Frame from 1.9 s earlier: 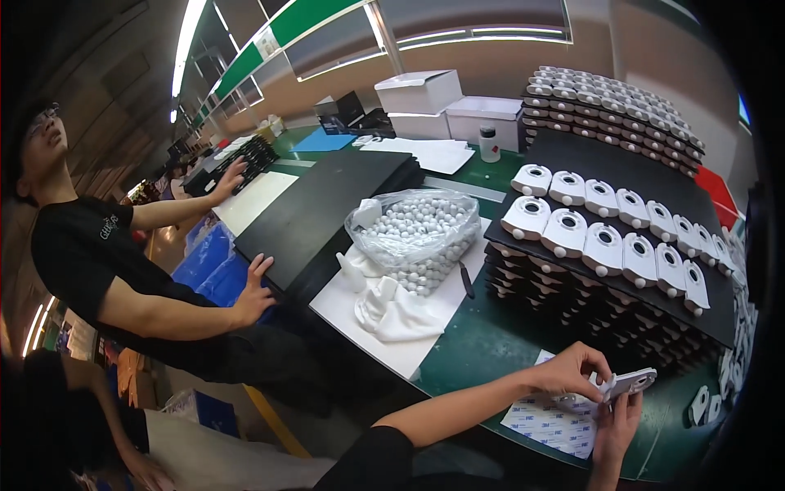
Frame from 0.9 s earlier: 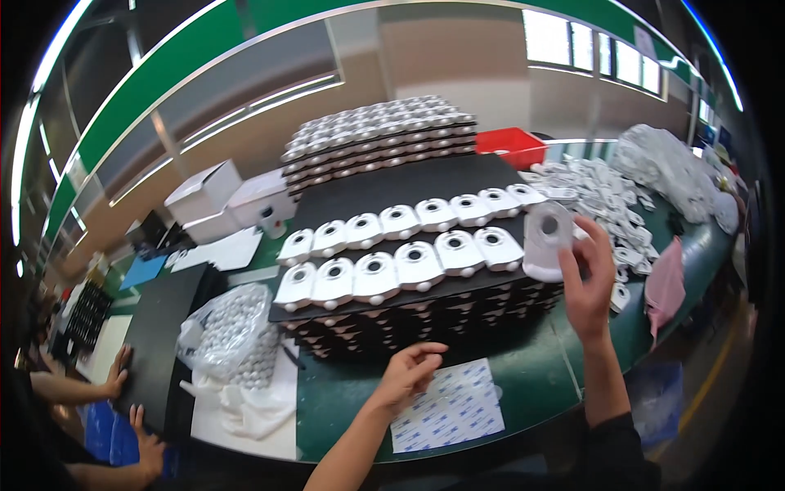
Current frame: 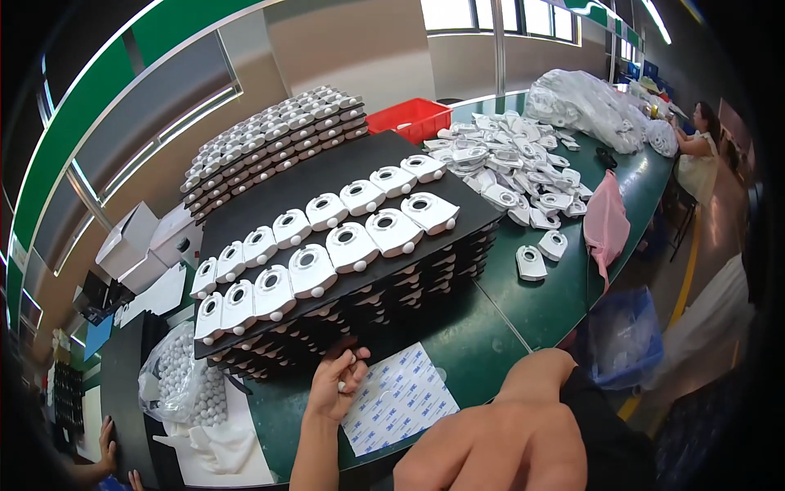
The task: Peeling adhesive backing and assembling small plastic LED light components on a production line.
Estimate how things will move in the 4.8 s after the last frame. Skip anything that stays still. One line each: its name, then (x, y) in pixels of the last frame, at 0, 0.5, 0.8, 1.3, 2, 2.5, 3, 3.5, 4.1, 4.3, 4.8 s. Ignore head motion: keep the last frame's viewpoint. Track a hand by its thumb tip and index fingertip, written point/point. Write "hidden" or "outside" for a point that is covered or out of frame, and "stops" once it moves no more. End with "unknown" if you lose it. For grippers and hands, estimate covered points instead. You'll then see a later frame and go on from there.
white plastic LED housing: (530, 263) (530, 263) (530, 263) (520, 274) (420, 360) (387, 395) (384, 405) (423, 349) (417, 355) (412, 367) (478, 172)
small white ball knob: hidden hidden (340, 361) (350, 352) (354, 350) (359, 348) (361, 347) (388, 364) (384, 377) hidden hidden
left hand: (348, 352)/(355, 341) (344, 352)/(353, 343) (335, 346)/(355, 353) (340, 347)/(356, 341) (351, 350)/(359, 341) (354, 352)/(359, 340) (358, 353)/(362, 339) (386, 371)/(385, 360) (401, 390)/(392, 370) (403, 404)/(397, 380) (165, 360)/(180, 365)

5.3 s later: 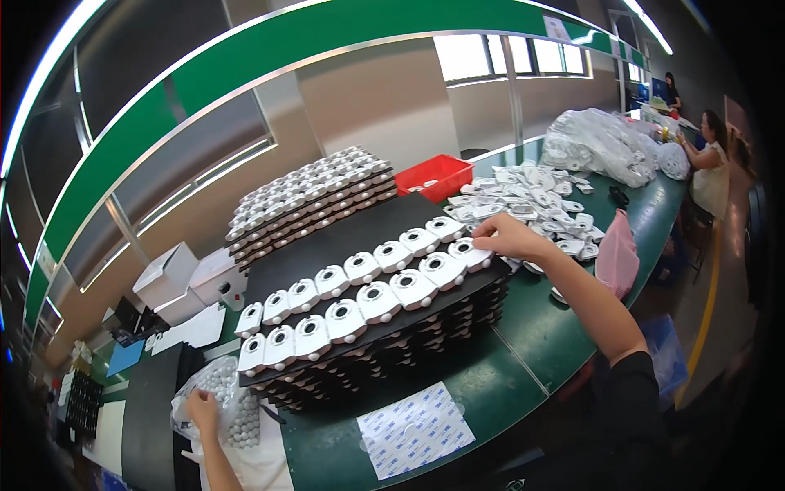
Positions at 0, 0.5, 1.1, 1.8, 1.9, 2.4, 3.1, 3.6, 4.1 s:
white plastic LED housing: (442, 270) (442, 270) (414, 287) (398, 255) (391, 247) (409, 227) stops
white plastic LED housing: (470, 253) (442, 266) (438, 272) (418, 244) (409, 236) (436, 219) (436, 219) (428, 214) (440, 212)
rows of white LED housings: (339, 301) (339, 301) (341, 299) (335, 268) (331, 258) (340, 243) (333, 248) (329, 248) (352, 230)
left hand: (210, 394)/(208, 397) (269, 344)/(250, 305) (296, 350)/(274, 303) (306, 317)/(289, 278) unknown
right hand: (481, 243)/(479, 240) (441, 287)/(427, 227) (432, 308)/(411, 250) (409, 271)/(397, 229) (400, 260)/(391, 223) (405, 206)/(407, 192) (413, 201)/(413, 196) (427, 215)/(431, 202) (517, 235)/(524, 215)

